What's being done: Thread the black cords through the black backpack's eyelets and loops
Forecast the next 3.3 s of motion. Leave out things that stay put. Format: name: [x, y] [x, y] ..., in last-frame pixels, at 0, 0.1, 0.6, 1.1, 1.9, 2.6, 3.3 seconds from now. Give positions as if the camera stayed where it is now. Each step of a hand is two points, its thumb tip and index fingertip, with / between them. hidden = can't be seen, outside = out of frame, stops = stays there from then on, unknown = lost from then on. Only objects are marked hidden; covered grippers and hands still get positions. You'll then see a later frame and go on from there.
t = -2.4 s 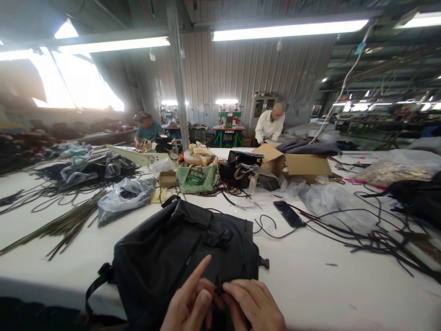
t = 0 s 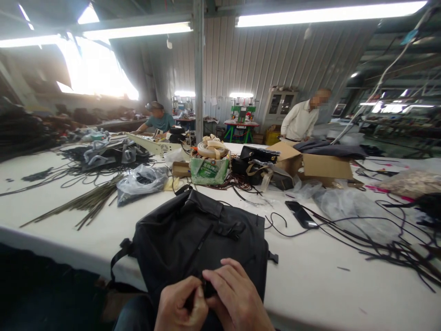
black cord: [204, 284] [201, 279] [211, 271] [215, 264] [217, 251] [214, 239] [200, 248]
left hand: [197, 284]/[198, 304] [194, 277]/[195, 297] [210, 268]/[214, 279] [204, 256]/[205, 263] [197, 228]/[197, 237] [211, 228]/[207, 243] [201, 247]/[206, 249]
right hand: [213, 293]/[205, 276] [213, 291]/[208, 272] [216, 284]/[212, 266] [230, 277]/[227, 261] [245, 273]/[242, 256] [220, 259]/[219, 235] [201, 255]/[198, 252]

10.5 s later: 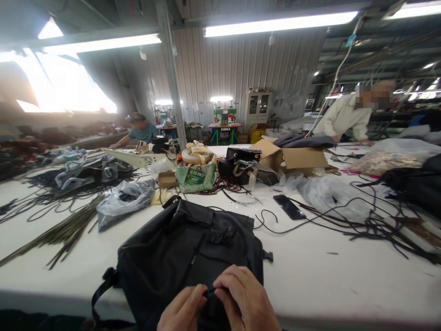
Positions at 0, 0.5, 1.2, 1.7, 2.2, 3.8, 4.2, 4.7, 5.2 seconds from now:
right hand: [221, 286]/[216, 290] [221, 291]/[216, 293] [220, 290]/[214, 298] [218, 290]/[214, 301] [219, 290]/[215, 302] [221, 302]/[210, 297] [223, 300]/[212, 287] [309, 250]/[302, 241] [330, 248]/[328, 250]

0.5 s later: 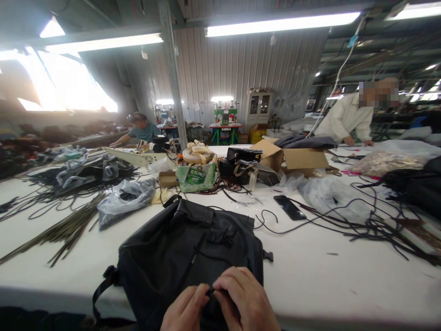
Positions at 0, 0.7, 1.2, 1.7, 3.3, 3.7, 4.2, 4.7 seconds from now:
left hand: [198, 298]/[210, 288] [200, 300]/[211, 291] [201, 301]/[212, 291] [203, 307]/[213, 290] [204, 299]/[216, 311] [208, 299]/[219, 298] unknown
right hand: [221, 289]/[216, 292] [221, 289]/[215, 296] [219, 289]/[215, 299] [219, 289]/[216, 300] [222, 301]/[211, 296] [223, 299]/[213, 286] [310, 251]/[302, 242] [331, 249]/[328, 251]

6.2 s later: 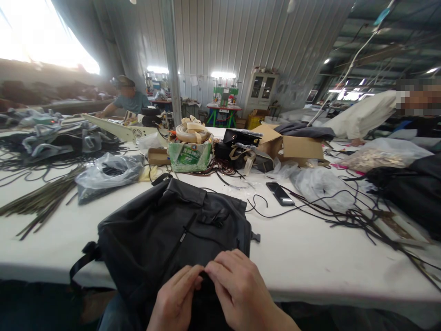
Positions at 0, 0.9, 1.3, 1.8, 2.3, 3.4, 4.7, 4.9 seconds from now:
small metal needle tool: hidden [200, 288] [214, 268] [207, 278] [213, 267] [206, 263] stops
right hand: [217, 272]/[208, 278] [212, 282]/[207, 289] [230, 268]/[224, 267] [210, 298]/[201, 284] [215, 277]/[208, 277] [211, 275]/[207, 284] [209, 276]/[199, 275] [208, 273]/[200, 273]

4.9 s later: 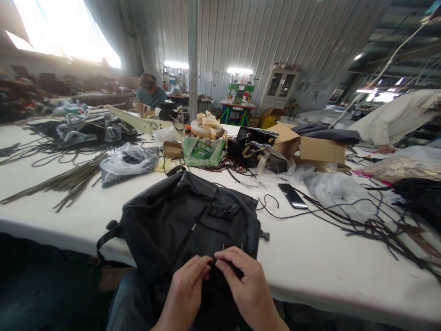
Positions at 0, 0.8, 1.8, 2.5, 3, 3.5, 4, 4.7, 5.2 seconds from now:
small metal needle tool: [223, 249] [218, 253] [217, 252] [217, 257] [214, 264] stops
right hand: [220, 260]/[212, 259] [218, 265]/[210, 264] [215, 266]/[209, 263] [229, 258]/[220, 258] [225, 261]/[217, 268] stops

